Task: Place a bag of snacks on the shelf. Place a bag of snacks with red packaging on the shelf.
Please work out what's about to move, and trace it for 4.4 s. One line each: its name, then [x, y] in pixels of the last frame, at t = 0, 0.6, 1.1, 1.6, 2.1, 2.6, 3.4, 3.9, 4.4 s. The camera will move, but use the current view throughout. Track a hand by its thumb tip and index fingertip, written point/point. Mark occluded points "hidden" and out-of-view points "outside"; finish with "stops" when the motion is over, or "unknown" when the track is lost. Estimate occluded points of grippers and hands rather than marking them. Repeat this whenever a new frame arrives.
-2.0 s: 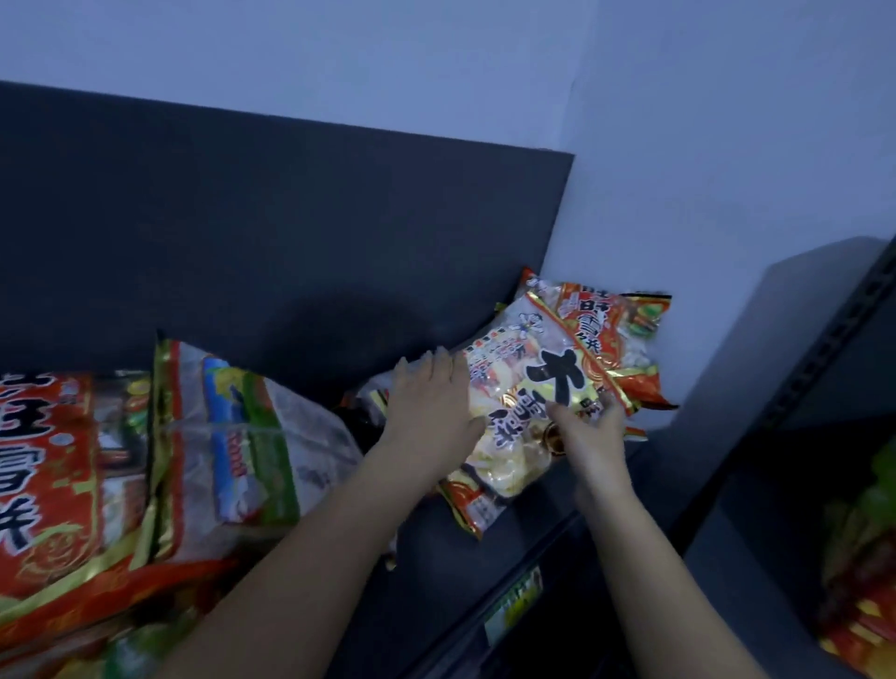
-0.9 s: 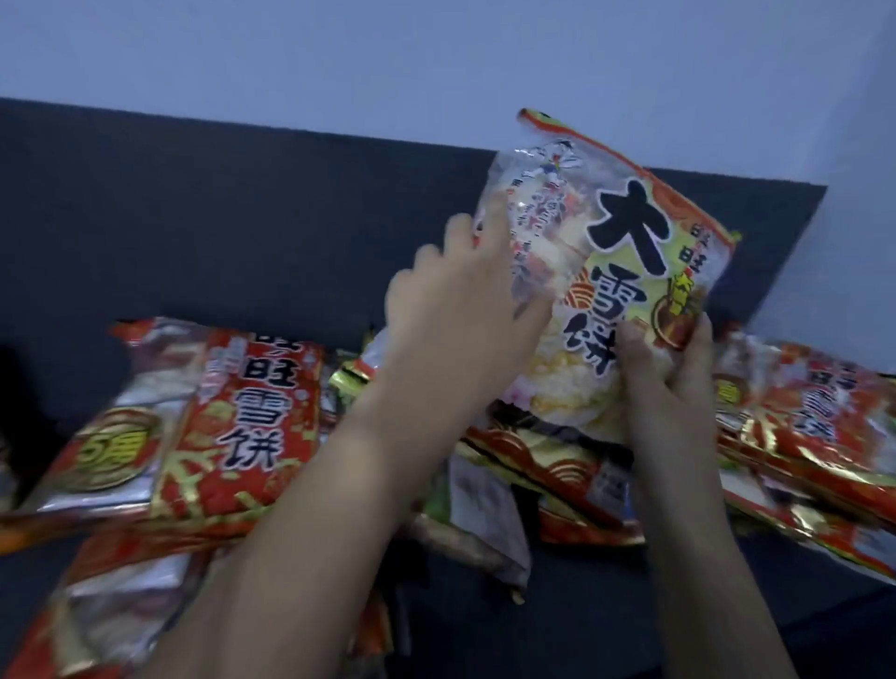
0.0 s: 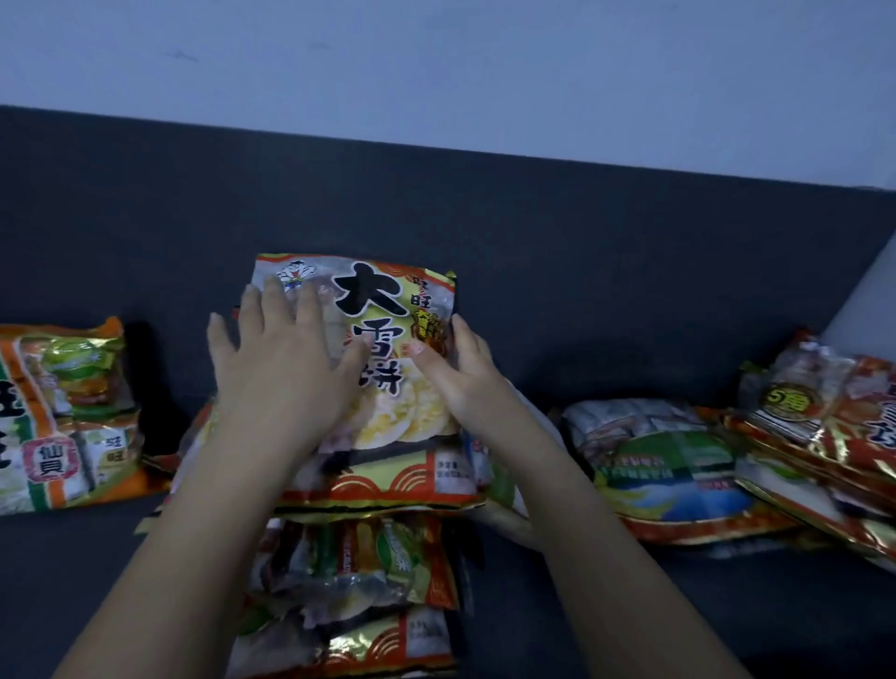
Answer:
large snow rice cracker bag, clear and yellow: [357, 381] [426, 372] [426, 372] [426, 372] [426, 372] [426, 372] [426, 372] [426, 372] [316, 467]
red Want Want snow cracker bag: [833, 406] [833, 406] [833, 406] outside outside outside [587, 411] [570, 421] [575, 428]
left hand: [363, 327]/[303, 271] [617, 364]/[558, 309] [741, 431]/[697, 379] [721, 429]/[688, 387] [829, 413]/[761, 417] [813, 379]/[770, 380] [570, 414]/[515, 347] [568, 450]/[538, 425] [322, 402]/[223, 369]
right hand: [411, 336]/[452, 308] [568, 376]/[577, 349] [770, 401]/[784, 381] [790, 401]/[811, 387] outside outside [619, 418]/[615, 431] [590, 418]/[608, 393] [394, 391]/[434, 326]

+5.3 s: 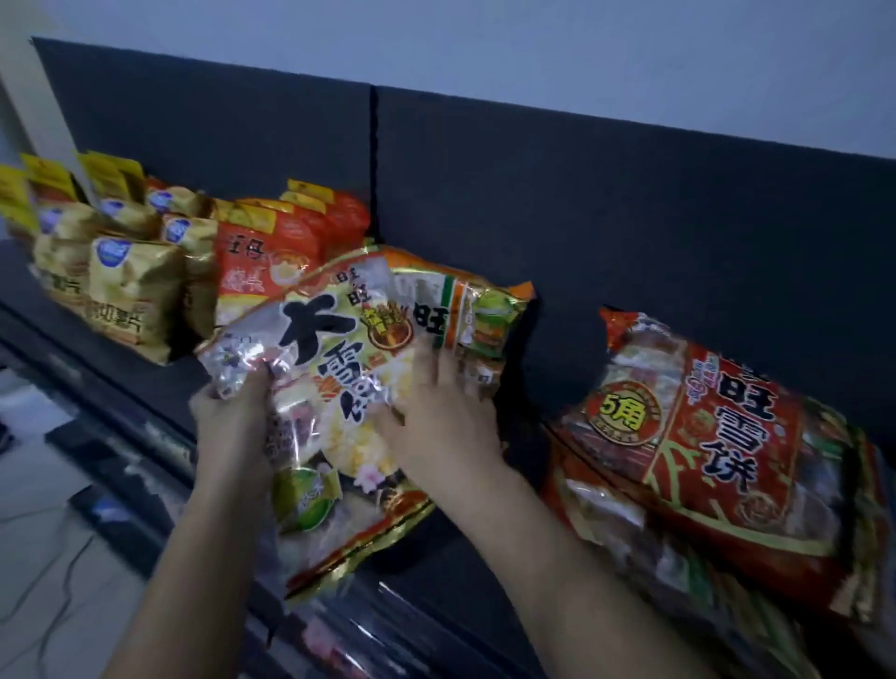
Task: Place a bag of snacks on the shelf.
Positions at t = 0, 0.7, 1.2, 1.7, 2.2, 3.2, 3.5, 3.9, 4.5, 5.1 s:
large snow rice cracker bag, clear and yellow: [329, 413] [365, 465] [277, 462] [277, 462] [277, 462] [277, 462] [277, 462] [277, 462] [277, 462] hidden
large snow rice cracker bag, clear and yellow: outside outside outside outside outside outside [532, 326] [349, 425] [369, 418] hidden
left hand: [262, 355]/[246, 375] [397, 477]/[372, 426] [768, 424]/[777, 396] outside outside outside [557, 423]/[447, 308] [416, 472]/[328, 425] [472, 419]/[435, 358] outside
right hand: [368, 396]/[421, 325] [403, 415]/[421, 391] [861, 381]/[855, 335] outside outside outside [567, 299]/[571, 274] [375, 396]/[424, 366] [455, 398]/[465, 359] outside

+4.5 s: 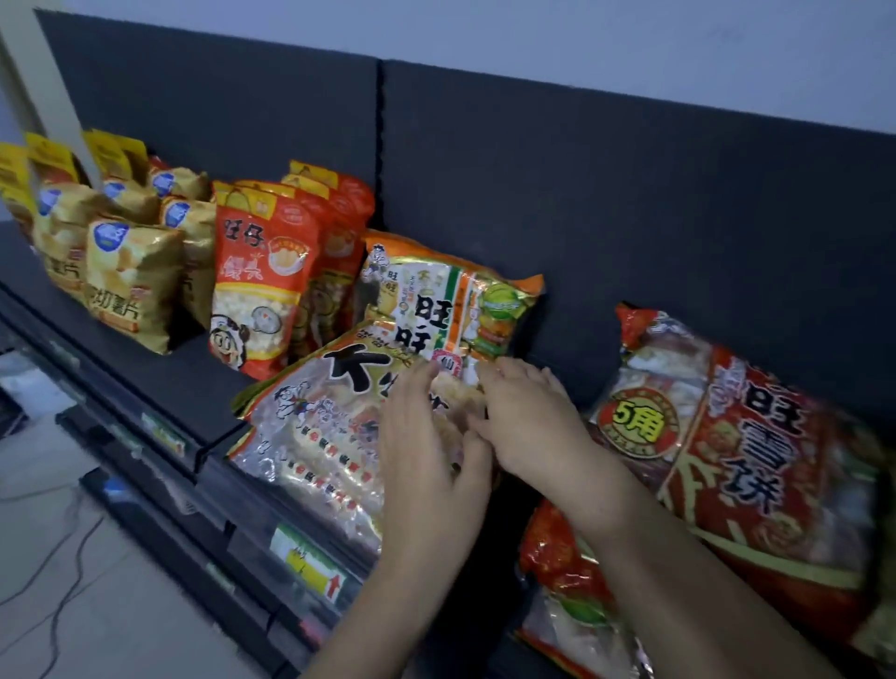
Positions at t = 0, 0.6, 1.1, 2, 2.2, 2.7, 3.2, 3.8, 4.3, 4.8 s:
large snow rice cracker bag, clear and yellow: [357, 427] hidden hidden hidden hidden hidden hidden [377, 428] stops
orange and white senbei cracker bag: hidden hidden outside outside outside hidden outside [733, 323] [463, 375] [278, 362]
left hand: [471, 426]/[434, 358] outside outside outside outside unknown
right hand: [455, 399]/[468, 357] outside outside outside outside unknown

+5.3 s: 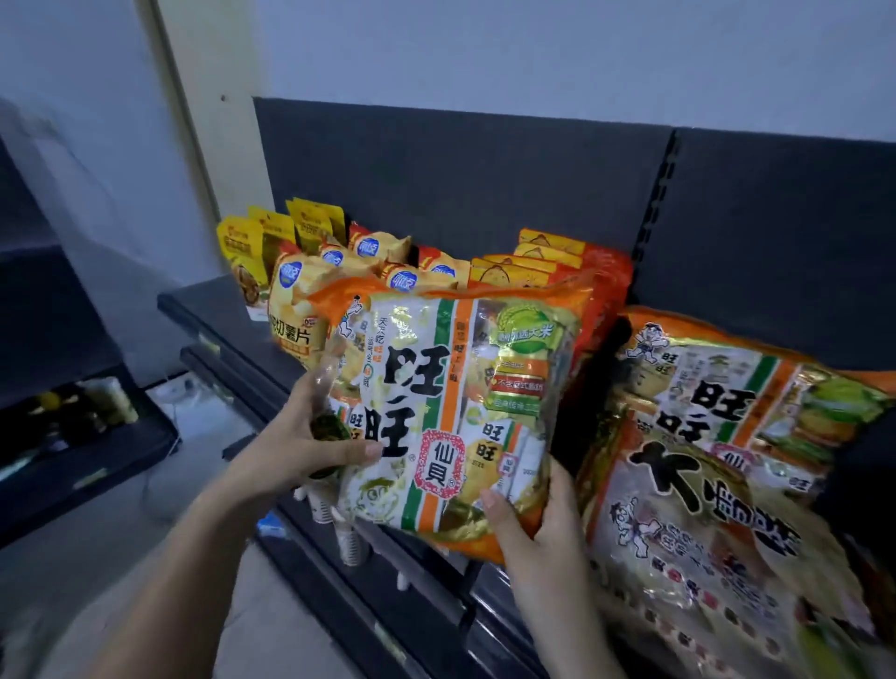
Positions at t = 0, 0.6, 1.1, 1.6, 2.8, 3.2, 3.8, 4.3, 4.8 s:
large snow rice cracker bag, clear and yellow: hidden hidden [680, 656] [680, 656] [699, 662] outside hidden hidden hidden
large snow rice cracker bag, clear and yellow: [728, 560] [728, 560] [728, 560] [728, 560] [752, 547] outside hidden hidden hidden
orange and white senbei cracker bag: [437, 406] [486, 426] [486, 416] stops
left hand: [385, 457]/[351, 356] [432, 427]/[411, 347] [465, 425]/[466, 386] [641, 504]/[623, 470] unknown
right hand: [484, 482]/[523, 435] [488, 463]/[543, 430] [473, 466]/[545, 433] outside outside outside unknown

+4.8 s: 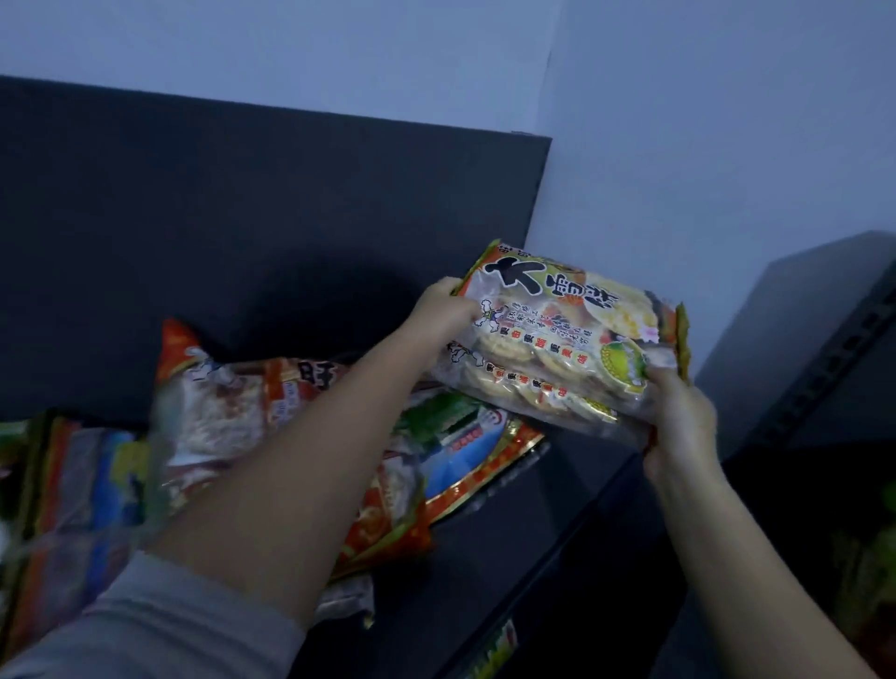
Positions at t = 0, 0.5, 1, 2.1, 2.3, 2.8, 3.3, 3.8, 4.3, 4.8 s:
large snow rice cracker bag, clear and yellow: [539, 392] [536, 431] hidden hidden hidden hidden hidden hidden hidden hidden
large snow rice cracker bag, clear and yellow: [567, 325] [572, 388] [580, 404] stops
left hand: [478, 310]/[481, 294] [517, 366]/[489, 361] [491, 314]/[462, 293] unknown
right hand: [642, 361]/[636, 363] [597, 433]/[607, 438] [532, 357]/[546, 322] unknown

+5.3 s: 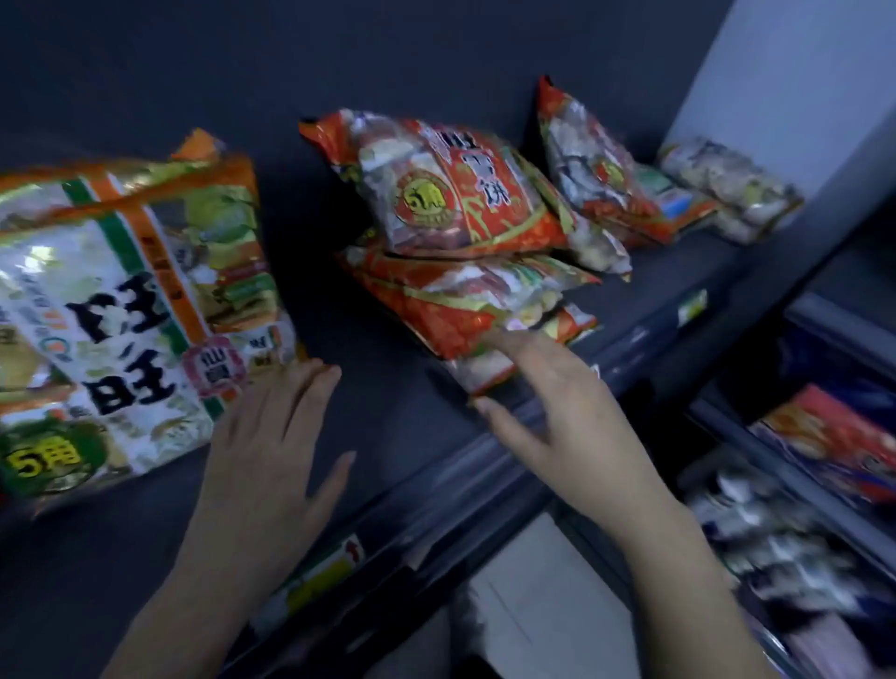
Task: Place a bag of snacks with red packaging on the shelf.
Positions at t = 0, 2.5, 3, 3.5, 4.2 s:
red Want Want snow cracker bag: [441, 189] [637, 14] [717, 65] [675, 122] [723, 99]
right hand: [475, 398]/[476, 342] [655, 45]/[622, 49] [735, 58]/[748, 38] [675, 112]/[672, 110] [572, 108]/[566, 94]

